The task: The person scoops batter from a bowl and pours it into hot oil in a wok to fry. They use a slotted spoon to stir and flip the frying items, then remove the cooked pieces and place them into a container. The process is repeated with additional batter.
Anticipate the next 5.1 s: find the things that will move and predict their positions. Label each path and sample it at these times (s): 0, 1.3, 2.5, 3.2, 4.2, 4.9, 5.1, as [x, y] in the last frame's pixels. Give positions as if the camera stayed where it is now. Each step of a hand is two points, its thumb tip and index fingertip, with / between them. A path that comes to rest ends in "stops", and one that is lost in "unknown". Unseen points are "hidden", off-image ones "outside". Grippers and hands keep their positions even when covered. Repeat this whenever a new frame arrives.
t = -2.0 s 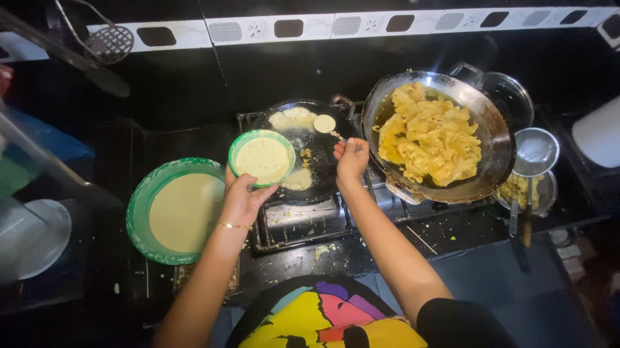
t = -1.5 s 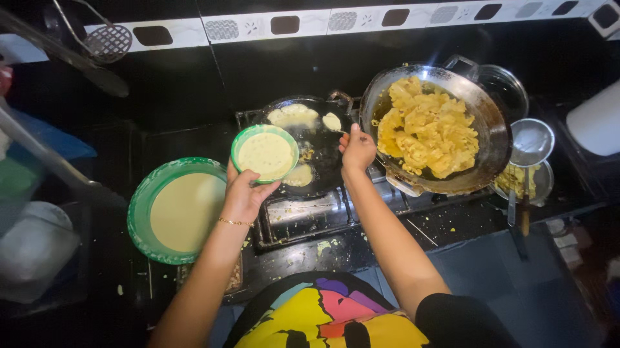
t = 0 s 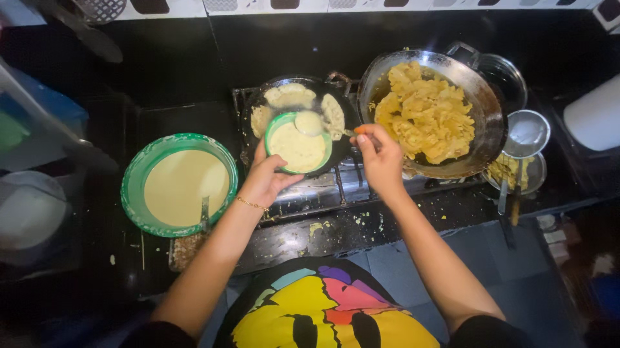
small green batter bowl: [298, 143] [323, 171] [262, 128] [347, 210] [356, 228] [359, 223] [359, 223]
metal batter spoon: [334, 130] [352, 179] [302, 129] [382, 226] [378, 225] hidden hidden
left hand: [282, 161]/[272, 130] [305, 188]/[300, 152] [246, 146]/[241, 118] [325, 221]/[333, 192] [360, 252]/[345, 239] [500, 208]/[470, 197] [507, 196]/[495, 201]
right hand: [361, 136]/[358, 131] [385, 178]/[378, 180] [333, 123]/[328, 122] [412, 227]/[393, 220] [427, 256]/[422, 255] [526, 228]/[525, 226] [520, 209]/[526, 209]

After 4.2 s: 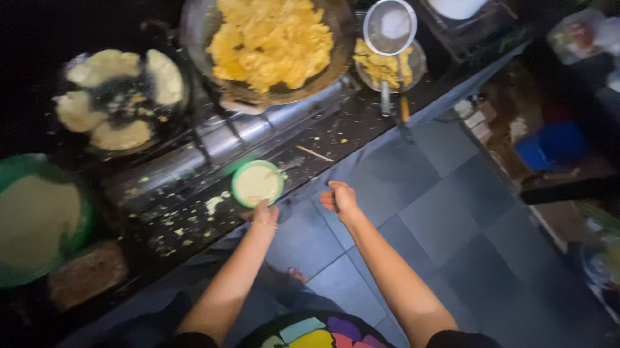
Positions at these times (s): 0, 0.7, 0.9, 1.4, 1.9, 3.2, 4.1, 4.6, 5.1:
small green batter bowl: [258, 184] [257, 167] stops
long-handled mesh skimmer: [389, 27] [389, 27] [387, 37] [389, 33] [389, 20] outside outside outside outside
metal spatula with wooden handle: [400, 75] [400, 75] [397, 82] [395, 69] [394, 61] outside outside outside outside
round metal mesh colander: [389, 64] [389, 64] [389, 64] [389, 64] [379, 77] [400, 58] outside outside outside
batch of golden fried crackers: [383, 65] [383, 65] [383, 65] [383, 65] [377, 74] [403, 44] outside outside outside
left hand: [271, 205]/[256, 197] [385, 112]/[361, 111] [390, 98]/[385, 107] [399, 95]/[399, 97] [395, 90]/[391, 91] [388, 36]/[382, 38] outside outside outside
right hand: [331, 183]/[329, 184] [412, 122]/[413, 120] [405, 106]/[412, 104] [402, 98]/[398, 94] [398, 87]/[398, 91] [447, 58]/[442, 55] outside outside outside

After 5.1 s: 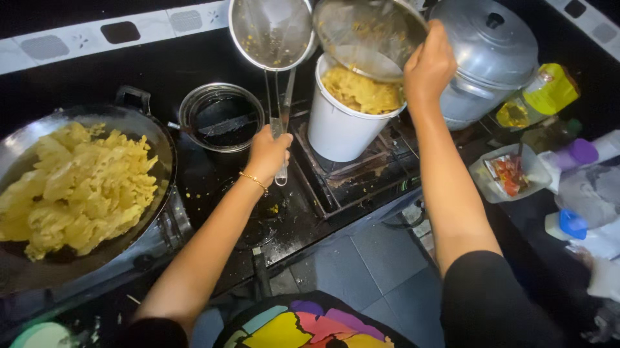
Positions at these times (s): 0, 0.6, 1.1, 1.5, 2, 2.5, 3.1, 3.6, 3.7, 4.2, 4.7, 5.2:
long-handled mesh skimmer: [272, 29] [244, 42] [183, 116] [185, 159] [58, 142] outside outside outside outside outside outside outside
metal spatula with wooden handle: [290, 87] [266, 95] [206, 179] [202, 216] [188, 167] [108, 146] [88, 176] [6, 209] outside outside [60, 218] [42, 221]
round metal mesh colander: [370, 35] [397, 34] [266, 192] [253, 201] [240, 198] stops
batch of golden fried crackers: [77, 189] [77, 189] [77, 189] [77, 189] [77, 189] [77, 189] [43, 198] [6, 216] outside outside [33, 219] [32, 219]
left hand: [291, 136]/[287, 135] [266, 152]/[261, 149] [205, 241]/[202, 224] [204, 271]/[203, 255] [104, 281]/[114, 260] outside outside outside outside outside outside outside
right hand: [426, 45]/[431, 22] [433, 48]/[440, 35] [298, 188]/[297, 186] [253, 226]/[253, 221] [184, 233]/[181, 232] [146, 146]/[151, 142] [132, 174]/[125, 164] [64, 227]/[61, 218] [34, 253]/[31, 241] outside [47, 174]/[63, 156] [42, 193]/[58, 170]

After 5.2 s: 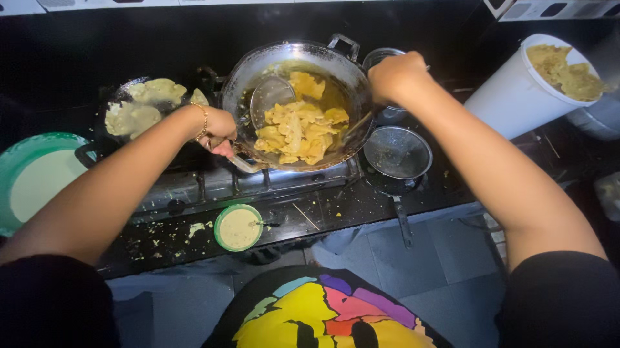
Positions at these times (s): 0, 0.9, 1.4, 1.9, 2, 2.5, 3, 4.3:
long-handled mesh skimmer: [272, 100] [292, 105] [298, 96] [296, 93] [294, 97] [296, 107] [298, 106] [295, 101]
metal spatula with wooden handle: [359, 123] [351, 114] [371, 79] [366, 65] [363, 63] [360, 54] [351, 79] [379, 122]
batch of golden fried crackers: [300, 126] [302, 108] [301, 100] [299, 97] [298, 100] [296, 103] [298, 107] [303, 100]
left hand: [232, 137]/[228, 149] [270, 151]/[276, 147] [305, 149]/[309, 147] [306, 149]/[308, 145] [304, 151]/[305, 146] [299, 154]/[300, 150] [299, 151]/[299, 148] [285, 154]/[288, 148]
right hand: [383, 101]/[386, 88] [373, 93]/[376, 88] [397, 98]/[400, 95] [384, 90]/[387, 85] [384, 84]/[386, 82] [391, 87]/[392, 71] [390, 103]/[386, 88] [413, 120]/[418, 118]

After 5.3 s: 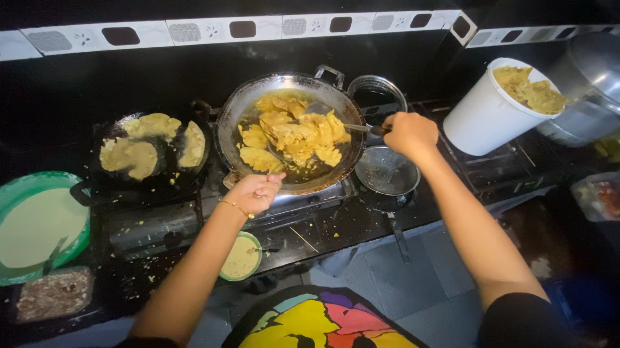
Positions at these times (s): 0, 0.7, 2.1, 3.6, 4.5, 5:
long-handled mesh skimmer: [289, 133] [274, 110] [276, 123] [294, 141] [284, 126] [288, 133]
metal spatula with wooden handle: [354, 127] [352, 114] [337, 136] [332, 155] [355, 166] [331, 151]
batch of golden fried crackers: [295, 132] [275, 104] [276, 120] [297, 141] [284, 124] [288, 129]
left hand: [274, 178]/[283, 173] [264, 167]/[267, 159] [265, 168]/[273, 163] [278, 189]/[286, 183] [274, 171]/[280, 164] [275, 185]/[281, 178]
right hand: [393, 137]/[385, 127] [382, 149]/[376, 129] [367, 185]/[363, 158] [336, 196]/[342, 177] [375, 236]/[374, 210] [354, 208]/[348, 185]

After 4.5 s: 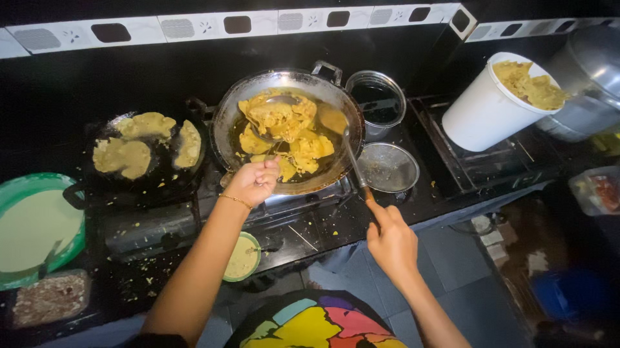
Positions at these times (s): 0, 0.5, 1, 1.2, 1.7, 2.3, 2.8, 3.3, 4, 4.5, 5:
long-handled mesh skimmer: [281, 118] [285, 125] [265, 111] [261, 106] [265, 116] [272, 111] [280, 90] [295, 76] [405, 141] [379, 146] [390, 143]
metal spatula with wooden handle: [352, 157] [328, 142] [331, 145] [329, 148] [326, 149] [335, 148] [339, 141] [356, 138] [457, 184] [436, 180] [440, 155]
batch of golden fried crackers: [280, 116] [285, 121] [261, 107] [254, 100] [262, 113] [269, 104] [272, 84] [289, 73] [405, 135] [394, 155] [401, 158]
left hand: [271, 163]/[277, 156] [272, 177]/[278, 171] [256, 168]/[260, 161] [256, 168]/[258, 160] [257, 170]/[261, 164] [259, 169]/[263, 161] [260, 161]/[266, 150] [269, 157]/[275, 144] [382, 191]/[381, 182] [356, 194]/[355, 184] [362, 193]/[358, 176]
right hand: [371, 226]/[370, 201] [351, 199]/[345, 177] [369, 214]/[359, 182] [369, 217]/[352, 185] [361, 221]/[351, 190] [357, 212]/[354, 184] [363, 209]/[355, 179] [374, 211]/[371, 179] [468, 244]/[467, 218] [446, 226]/[443, 204] [443, 192]/[442, 171]

